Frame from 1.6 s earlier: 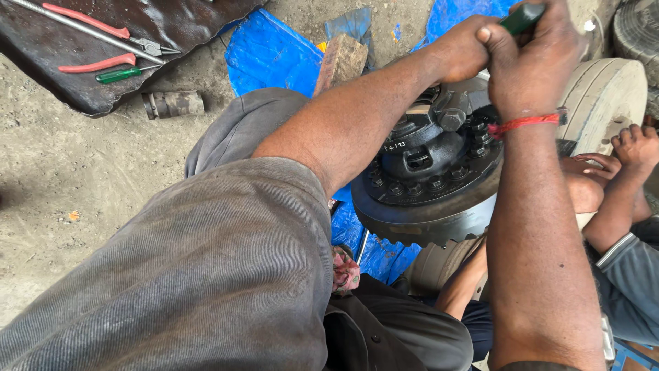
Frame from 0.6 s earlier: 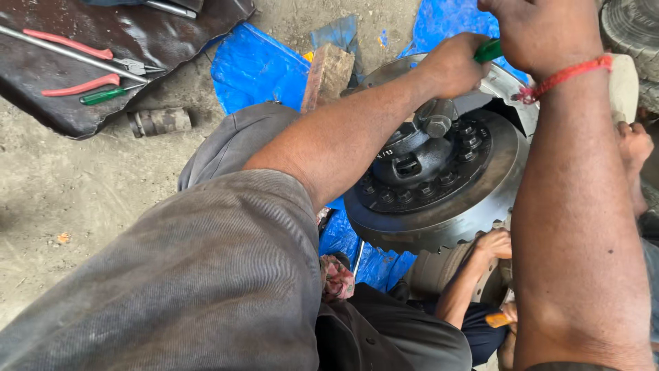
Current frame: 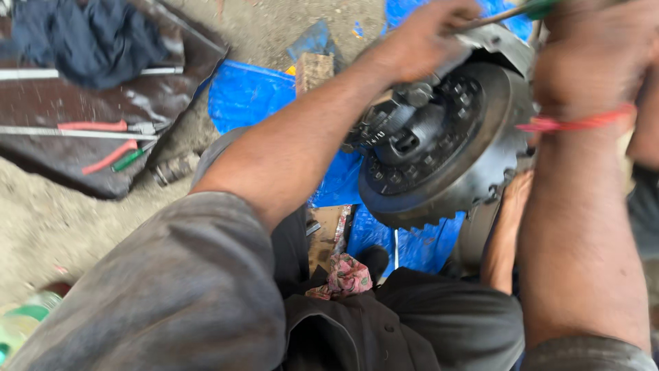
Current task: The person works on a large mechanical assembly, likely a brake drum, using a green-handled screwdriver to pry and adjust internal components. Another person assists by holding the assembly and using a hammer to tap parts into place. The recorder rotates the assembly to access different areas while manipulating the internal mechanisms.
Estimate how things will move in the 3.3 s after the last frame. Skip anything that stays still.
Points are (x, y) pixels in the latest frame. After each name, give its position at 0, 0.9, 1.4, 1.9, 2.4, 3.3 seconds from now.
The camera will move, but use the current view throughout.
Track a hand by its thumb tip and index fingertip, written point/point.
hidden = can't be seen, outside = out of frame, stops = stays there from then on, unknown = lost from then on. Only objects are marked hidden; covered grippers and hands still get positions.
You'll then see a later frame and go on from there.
large green-handled screwdriver: (520, 11) (546, 138) (542, 127) (539, 131) (528, 142) (530, 143)
differential assembly with ring gear: (443, 129) (438, 113) (431, 115) (431, 111) (412, 119) (418, 122)
left hand: (458, 45)/(469, 20) (399, 65)/(392, 73) (385, 69)/(385, 75) (386, 66)/(389, 72) (373, 68)/(380, 73) (379, 61)/(382, 72)
right hand: (512, 26)/outside (530, 117)/(540, 140) (538, 113)/(538, 127) (534, 115)/(536, 132) (526, 128)/(525, 145) (525, 125)/(523, 146)

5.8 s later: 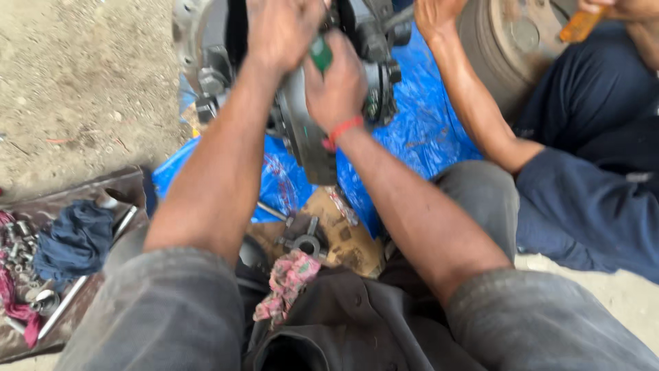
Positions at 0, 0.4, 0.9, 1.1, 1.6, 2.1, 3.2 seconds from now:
large green-handled screwdriver: (321, 54) (330, 68) (334, 70) (329, 101) (327, 74) (314, 43) (97, 78)
differential assembly with ring gear: (293, 72) (301, 72) (295, 74) (294, 95) (293, 74) (269, 65) (188, 175)
left hand: (327, 10)/(312, 26) (326, 21)/(319, 25) (319, 34)/(320, 39) (316, 56)/(317, 63) (312, 31)/(310, 34) (280, 82)/(277, 72) (142, 80)/(138, 64)
right hand: (310, 57)/(323, 50) (316, 62)/(328, 61) (317, 64)/(328, 69) (313, 88)/(324, 88) (312, 68)/(324, 70) (285, 42)/(310, 27) (80, 122)/(63, 95)

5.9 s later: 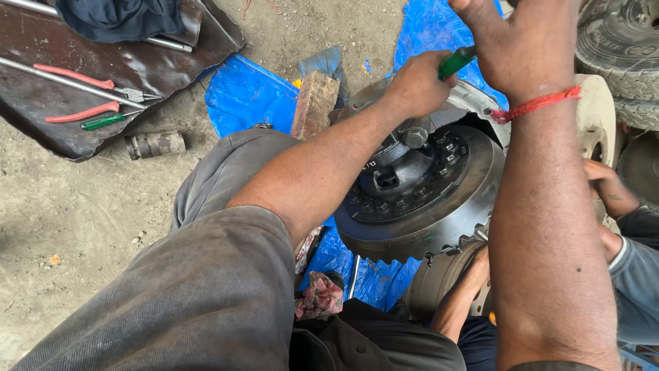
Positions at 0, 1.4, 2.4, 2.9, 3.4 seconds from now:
large green-handled screwdriver: (453, 64) hidden (442, 51) hidden hidden
left hand: (447, 82)/(452, 75) (449, 87)/(447, 77) (442, 66)/(446, 70) (447, 57)/(456, 52) (441, 68)/(446, 66)

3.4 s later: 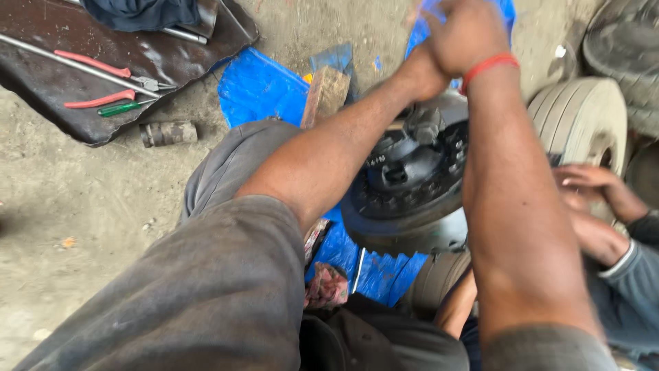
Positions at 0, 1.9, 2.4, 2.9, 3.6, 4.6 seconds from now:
large green-handled screwdriver: hidden (423, 107) (423, 109) (424, 102) (424, 102) (425, 90)
differential assembly with ring gear: (424, 165) (461, 184) (458, 189) (462, 183) (490, 195) (498, 205)
left hand: (452, 69)/(457, 67) (432, 117)/(423, 122) (437, 121)/(428, 122) (438, 114)/(426, 113) (432, 116)/(425, 116) (434, 111)/(421, 113)

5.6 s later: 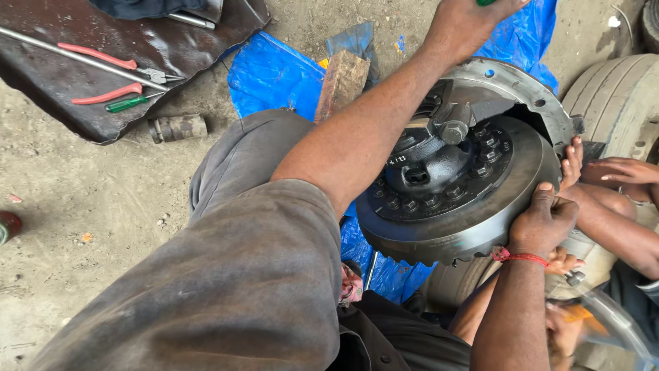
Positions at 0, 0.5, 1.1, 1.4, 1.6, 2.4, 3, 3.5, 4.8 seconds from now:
large green-handled screwdriver: (484, 3) (462, 35) (432, 69) (405, 51) (455, 39) (443, 49) hidden hidden (441, 108)
differential assembly with ring gear: (461, 160) (453, 158) (454, 165) (451, 176) (445, 178) (393, 192) (393, 192) (393, 192) (608, 233)
left hand: (522, 6)/outside (491, 49)/(473, 44) (450, 91)/(441, 90) (429, 56)/(422, 58) (473, 47)/(457, 50) (460, 68)/(451, 71) (452, 107)/(447, 95) (412, 138)/(419, 115) (463, 119)/(445, 111)
right hand: (550, 185)/(545, 202) (551, 178)/(548, 195) (555, 177)/(553, 194) (552, 177)/(552, 190) (556, 177)/(554, 190) (481, 185)/(520, 176) (373, 112)/(392, 80) (342, 144)/(361, 115) (546, 154)/(576, 169)

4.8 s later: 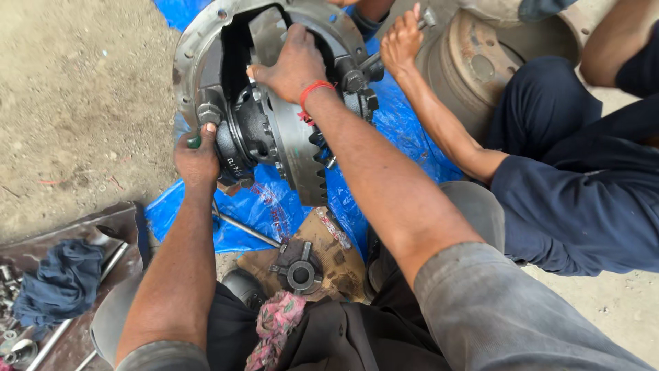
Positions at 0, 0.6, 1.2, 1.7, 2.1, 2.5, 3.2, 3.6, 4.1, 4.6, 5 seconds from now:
large green-handled screwdriver: (194, 143) (196, 148) (190, 150) (183, 155) (177, 155) (166, 151) (164, 142) (160, 145) (177, 141) (206, 140) (209, 135)
differential assembly with ring gear: (273, 98) (277, 101) (258, 103) (250, 108) (275, 100) (302, 95) (311, 85) (304, 85) (298, 98) (255, 116) (227, 127)
left hand: (211, 126)/(207, 134) (212, 129)/(207, 136) (207, 133)/(203, 140) (201, 138)/(194, 146) (196, 138)/(189, 146) (189, 135)/(179, 141) (189, 126)/(174, 135) (185, 129)/(169, 137) (199, 129)/(189, 136) (224, 127)/(210, 135) (224, 124)/(209, 132)
right hand: (254, 73)/(292, 37) (259, 78)/(294, 41) (253, 80)/(290, 44) (251, 88)/(288, 55) (242, 80)/(284, 43) (239, 68)/(279, 37) (251, 62)/(281, 33) (246, 60)/(276, 30) (256, 62)/(286, 38) (276, 72)/(307, 45) (270, 67)/(313, 23)

